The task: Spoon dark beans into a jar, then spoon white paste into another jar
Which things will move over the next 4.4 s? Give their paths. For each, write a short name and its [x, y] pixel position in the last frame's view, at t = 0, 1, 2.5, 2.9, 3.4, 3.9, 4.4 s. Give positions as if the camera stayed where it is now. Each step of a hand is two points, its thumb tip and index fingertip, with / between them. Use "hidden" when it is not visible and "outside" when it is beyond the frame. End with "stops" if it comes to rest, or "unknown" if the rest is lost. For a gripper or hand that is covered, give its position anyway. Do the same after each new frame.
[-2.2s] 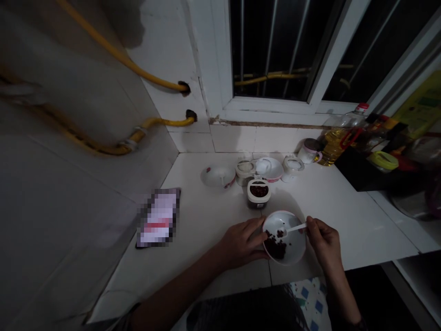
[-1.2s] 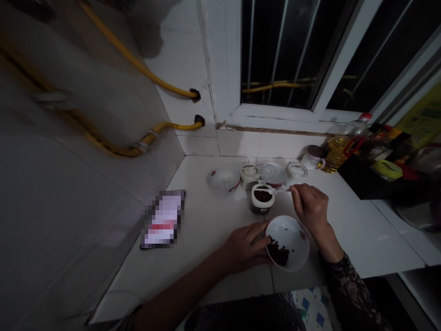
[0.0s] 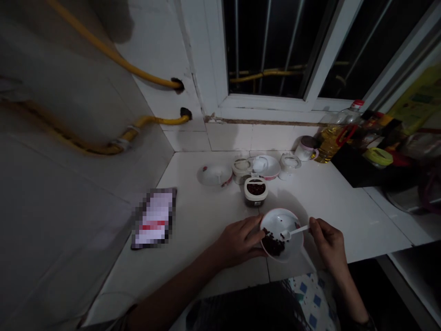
small white plastic spoon: [295, 232] [272, 182] [288, 230] [283, 238] [289, 232] [282, 188] [273, 183]
right hand: [310, 219]/[312, 236] [280, 180]/[280, 186] [302, 221]/[302, 234] [293, 227]/[295, 244] [303, 219]/[305, 236] [298, 175]/[295, 191] [286, 181]/[284, 188]

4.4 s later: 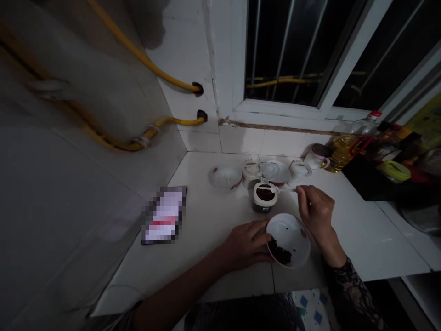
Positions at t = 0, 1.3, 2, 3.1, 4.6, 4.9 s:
small white plastic spoon: [284, 190] [294, 246] [297, 238] [296, 238] [280, 189] [276, 192]
left hand: [277, 263]/[271, 238] [277, 265]/[270, 242] [258, 238]/[268, 218] [269, 233]/[274, 233] [276, 260]/[271, 233] [277, 260]/[271, 233]
right hand: [298, 190]/[294, 196] [312, 237]/[310, 256] [314, 231]/[311, 247] [312, 233]/[310, 245] [291, 185]/[289, 192] [282, 193]/[286, 199]

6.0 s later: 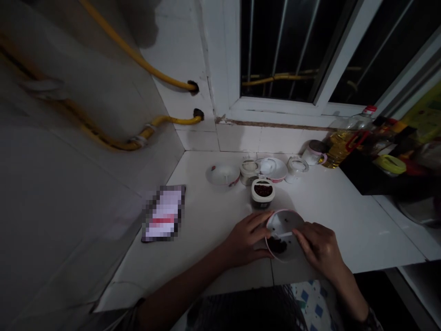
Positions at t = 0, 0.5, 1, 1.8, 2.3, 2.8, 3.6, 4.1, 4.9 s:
small white plastic spoon: [283, 235] [287, 238] [291, 227] [277, 190] [287, 222] [294, 235] [290, 243] [292, 224] [276, 186]
left hand: [277, 259]/[271, 238] [278, 259]/[272, 238] [275, 251]/[268, 234] [277, 257]/[268, 237] [277, 258]/[270, 239] [279, 260]/[271, 239] [280, 268]/[273, 245] [278, 263]/[270, 239] [277, 261]/[269, 239]
right hand: [296, 230]/[294, 235] [300, 229]/[300, 247] [307, 219]/[307, 237] [283, 190]/[284, 194] [300, 221]/[297, 226] [305, 230]/[306, 239] [302, 232]/[302, 251] [307, 214]/[308, 233] [283, 188]/[285, 192]

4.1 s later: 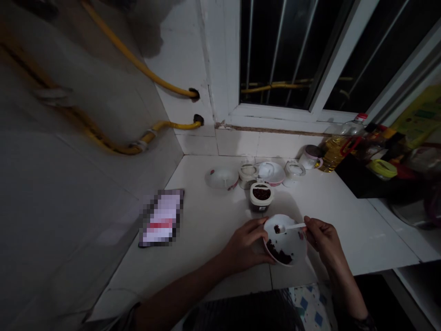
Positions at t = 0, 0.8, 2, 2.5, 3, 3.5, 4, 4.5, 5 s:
small white plastic spoon: [290, 227] [275, 190] [285, 238] [289, 226] [283, 187] [275, 188] [288, 216] [278, 239] [288, 240]
left hand: [277, 266]/[269, 242] [276, 264]/[268, 242] [273, 254]/[266, 238] [275, 257]/[266, 239] stops
right hand: [305, 217]/[306, 236] [281, 192]/[283, 196] [299, 226]/[303, 247] [301, 218]/[306, 236] [297, 180]/[295, 194] [284, 189]/[285, 195] [299, 210]/[297, 220] [288, 232]/[288, 239] [297, 231]/[300, 243]

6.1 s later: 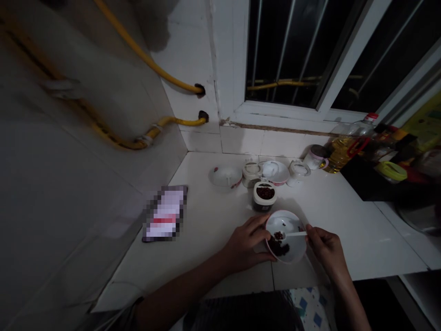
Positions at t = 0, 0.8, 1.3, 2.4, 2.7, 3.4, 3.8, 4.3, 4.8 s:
small white plastic spoon: [291, 234] [293, 232] [290, 191] [284, 231] [293, 233] [289, 240] [295, 233] [297, 210] [279, 188]
right hand: [306, 225]/[310, 246] [307, 224]/[308, 242] [306, 183]/[304, 199] [294, 228]/[294, 233] [306, 229]/[305, 237] [303, 230]/[306, 250] [310, 225]/[315, 246] [312, 201]/[311, 216] [289, 187]/[290, 194]

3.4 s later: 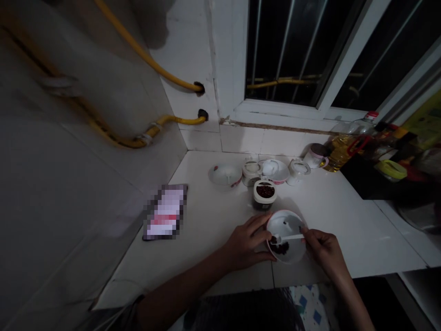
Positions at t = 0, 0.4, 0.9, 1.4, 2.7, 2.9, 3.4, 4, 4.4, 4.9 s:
small white plastic spoon: [289, 238] [295, 232] [297, 208] [278, 186] [280, 234] [294, 231] [286, 241] [289, 237] [296, 216] [281, 187]
right hand: [302, 228]/[305, 248] [310, 223]/[314, 244] [312, 199]/[311, 215] [288, 185]/[290, 192] [289, 229]/[290, 236] [305, 227]/[308, 237] [296, 233]/[297, 251] [302, 227]/[302, 247] [312, 209]/[311, 226] [292, 182]/[291, 192]

